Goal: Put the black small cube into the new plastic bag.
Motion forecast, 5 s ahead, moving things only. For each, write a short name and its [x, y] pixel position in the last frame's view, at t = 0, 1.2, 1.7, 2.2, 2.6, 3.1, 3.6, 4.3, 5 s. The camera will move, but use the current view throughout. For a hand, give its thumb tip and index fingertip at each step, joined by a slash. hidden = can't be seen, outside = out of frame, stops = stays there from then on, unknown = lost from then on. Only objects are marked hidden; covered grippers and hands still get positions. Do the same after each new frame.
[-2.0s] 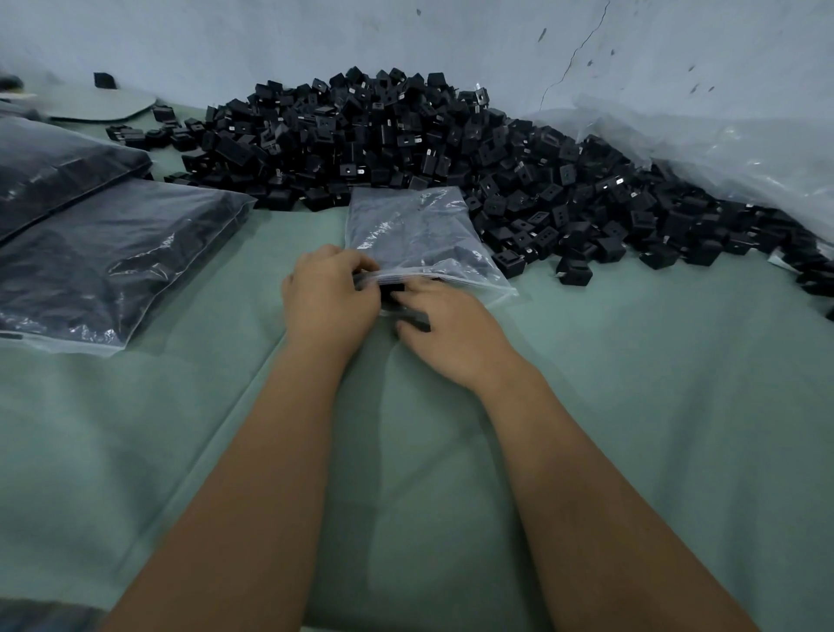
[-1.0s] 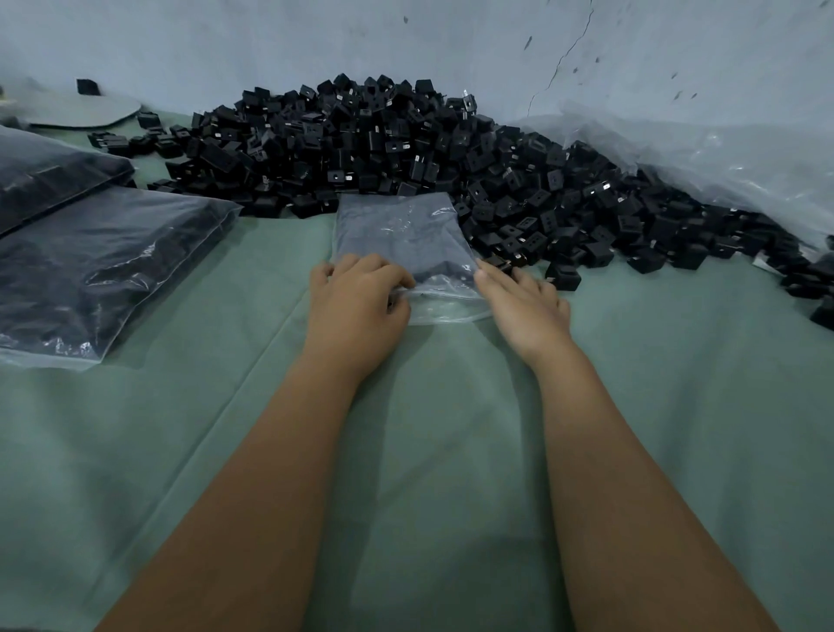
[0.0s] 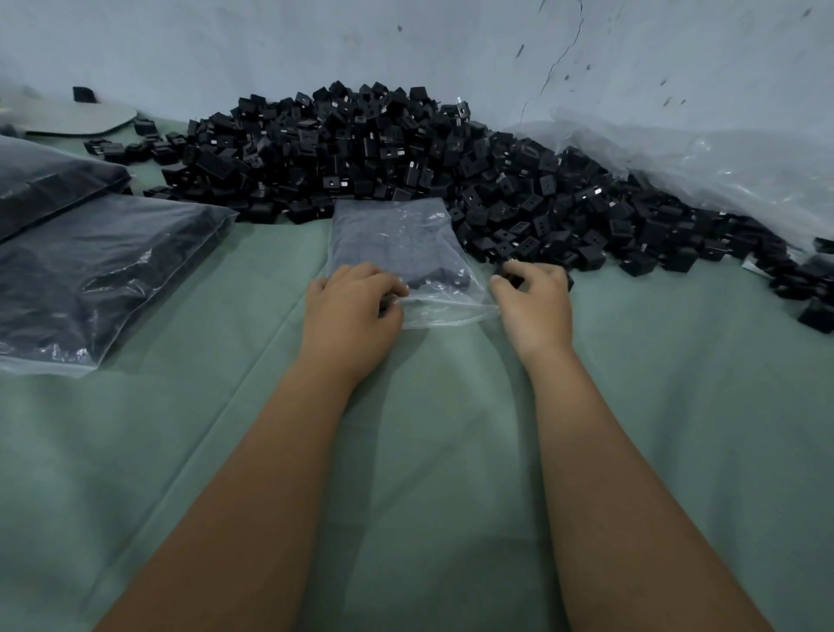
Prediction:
black cube charger: [512, 278] [420, 297] [400, 298] [399, 295] [406, 295] hidden hidden hidden hidden
black cube charger: [567, 280] [567, 280] [567, 280] [567, 280] [567, 280] [555, 276] [545, 287] [459, 278] [428, 292]
left hand: [393, 297]/[405, 287] [381, 271]/[384, 272] [373, 263]/[374, 273] [376, 263]/[374, 274] [389, 284]/[395, 265] [406, 292]/[413, 284] [418, 281]/[418, 292] [406, 267]/[410, 268] [405, 269]/[410, 275]
right hand: [497, 275]/[499, 263] [419, 316]/[405, 284] [421, 321]/[405, 314] [406, 322]/[394, 319] [411, 318]/[403, 320] [549, 271]/[547, 246] [537, 293]/[538, 262] [445, 277]/[428, 278] [417, 309]/[418, 307]

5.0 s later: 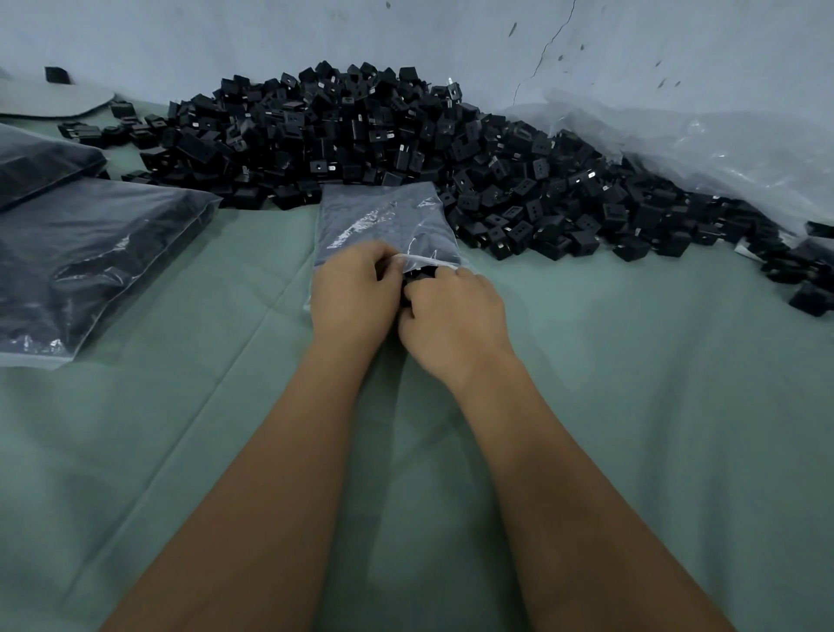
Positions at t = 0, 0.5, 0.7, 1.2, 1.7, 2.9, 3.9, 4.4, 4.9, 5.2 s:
left hand: [395, 254]/[400, 261] [396, 255]/[401, 261] [395, 255]/[400, 263] [394, 257]/[399, 263] [404, 268]/[417, 251] [393, 251]/[394, 262] [394, 247]/[392, 262] [405, 262]/[406, 259] [427, 283]/[428, 272] [422, 276]/[426, 267]
right hand: [408, 295]/[408, 293] [405, 299]/[410, 295] [417, 287]/[416, 290] [424, 289]/[434, 305] [428, 293]/[426, 301] [423, 300]/[407, 291] [415, 286]/[445, 284] [432, 277]/[444, 276] [476, 259]/[466, 265] [484, 252]/[472, 234]

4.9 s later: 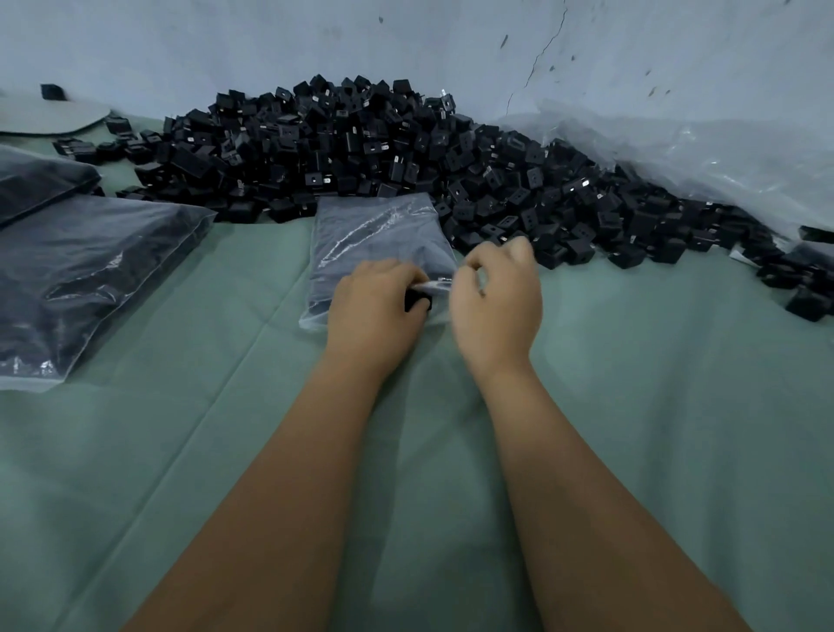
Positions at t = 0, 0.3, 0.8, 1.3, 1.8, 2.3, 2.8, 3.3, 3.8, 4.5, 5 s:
black cube charger: hidden [494, 252] [508, 259] [480, 288] [452, 322] [450, 310] [456, 307] [446, 305] [446, 293] [444, 301] hidden
left hand: [423, 295]/[424, 284] [418, 288]/[422, 279] [419, 287]/[421, 282] [420, 268]/[420, 281] [417, 298]/[428, 281] [422, 304]/[432, 281] [440, 306]/[436, 283] [429, 296]/[435, 289] [428, 293]/[435, 288] [423, 290]/[425, 285] [430, 298]/[437, 297]
right hand: [472, 271]/[462, 277] [480, 263]/[467, 245] [509, 255]/[514, 241] [471, 307]/[468, 267] [442, 326]/[434, 306] [456, 316]/[464, 309] [438, 307]/[449, 290] [448, 300]/[482, 292] [454, 290]/[465, 288] [460, 295]/[451, 261] [490, 318]/[475, 291]

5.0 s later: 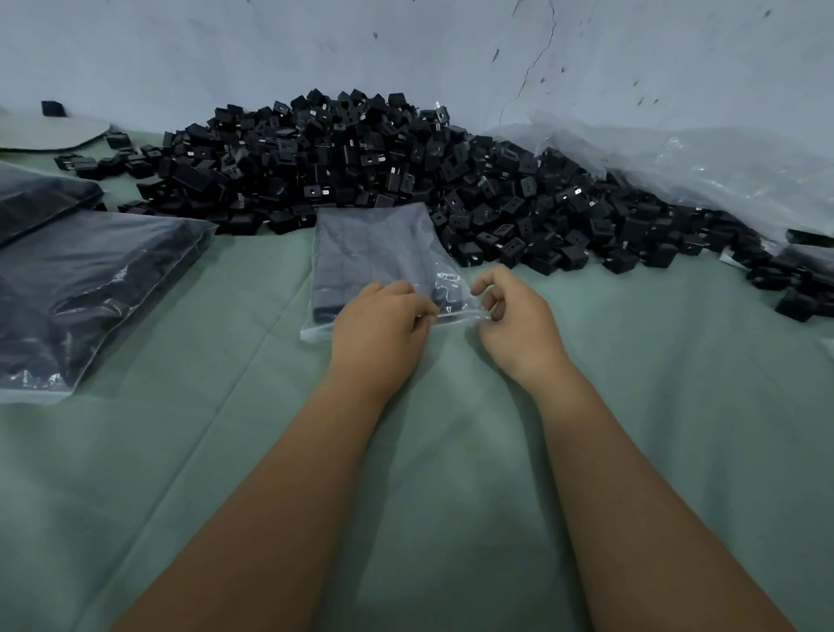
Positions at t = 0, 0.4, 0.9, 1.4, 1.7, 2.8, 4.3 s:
clear zip plastic bag: [384, 270] [389, 268] [402, 279] [391, 287] [394, 285] [386, 276] [387, 277]
black cube charger: [511, 251] [511, 251] [513, 253] [535, 263] [538, 284] [416, 322] [407, 317]
left hand: [428, 306]/[436, 304] [438, 307]/[441, 311] [473, 323]/[473, 328] [460, 329]/[444, 333] [450, 332]/[445, 330] [388, 284]/[395, 287] [388, 282]/[395, 290]
right hand: [488, 324]/[473, 298] [503, 305]/[485, 290] [502, 260]/[512, 239] [524, 271]/[538, 248] [529, 299]/[539, 262] [401, 341]/[400, 308] [432, 331]/[408, 300]

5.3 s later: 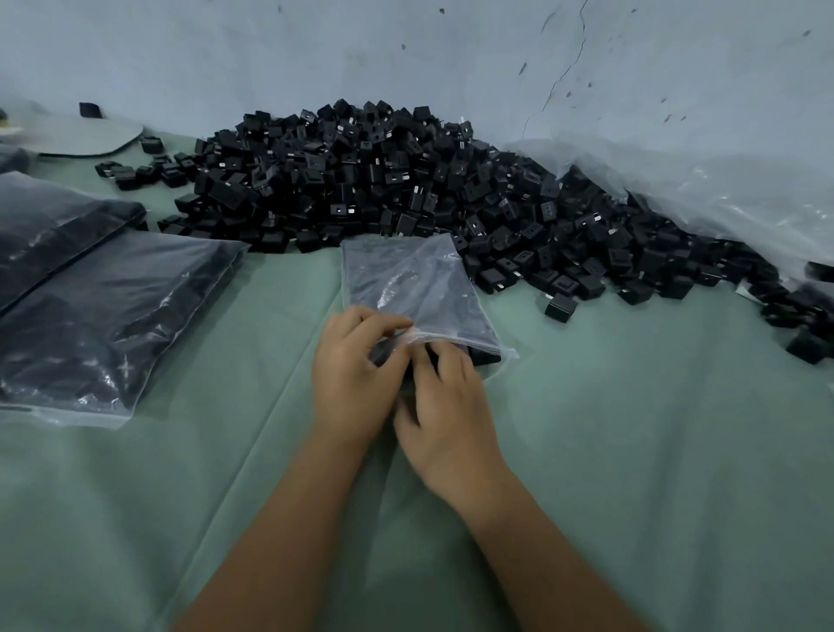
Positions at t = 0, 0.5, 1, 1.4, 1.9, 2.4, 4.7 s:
black cube charger: [427, 354] [434, 350] [440, 347] [427, 350] [421, 352] [411, 342] hidden
left hand: [402, 337]/[405, 321] [409, 328]/[403, 309] [401, 323]/[405, 316] [392, 328]/[398, 309] [405, 340]/[407, 319] [391, 322]/[389, 302] [406, 322]/[407, 313]
right hand: [402, 395]/[410, 347] [398, 402]/[418, 348] [426, 411]/[439, 357] [419, 395]/[417, 361] [410, 391]/[420, 340] [408, 388]/[408, 330] [374, 283]/[375, 252]

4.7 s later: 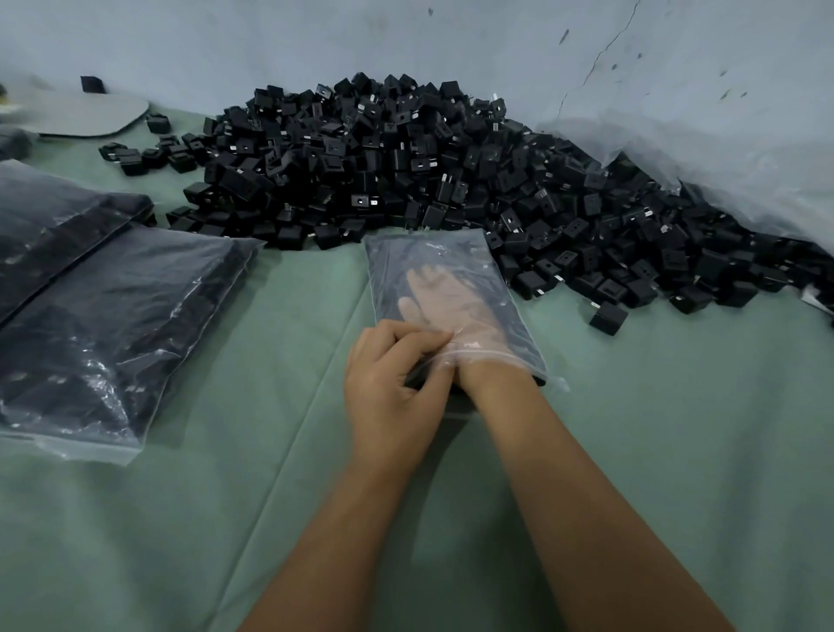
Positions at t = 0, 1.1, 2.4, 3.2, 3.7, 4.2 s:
black cube charger: [607, 318] [577, 326] [602, 348] [465, 373] hidden hidden
left hand: [445, 345]/[445, 334] [430, 351]/[441, 351] [438, 352]/[444, 348] [434, 343]/[441, 334] [433, 348]/[439, 321] [443, 344]/[447, 328]
right hand: [404, 293]/[404, 255] [561, 326]/[582, 293] [633, 363]/[626, 345] [460, 407]/[459, 364] [430, 332]/[432, 338] [408, 282]/[421, 267]

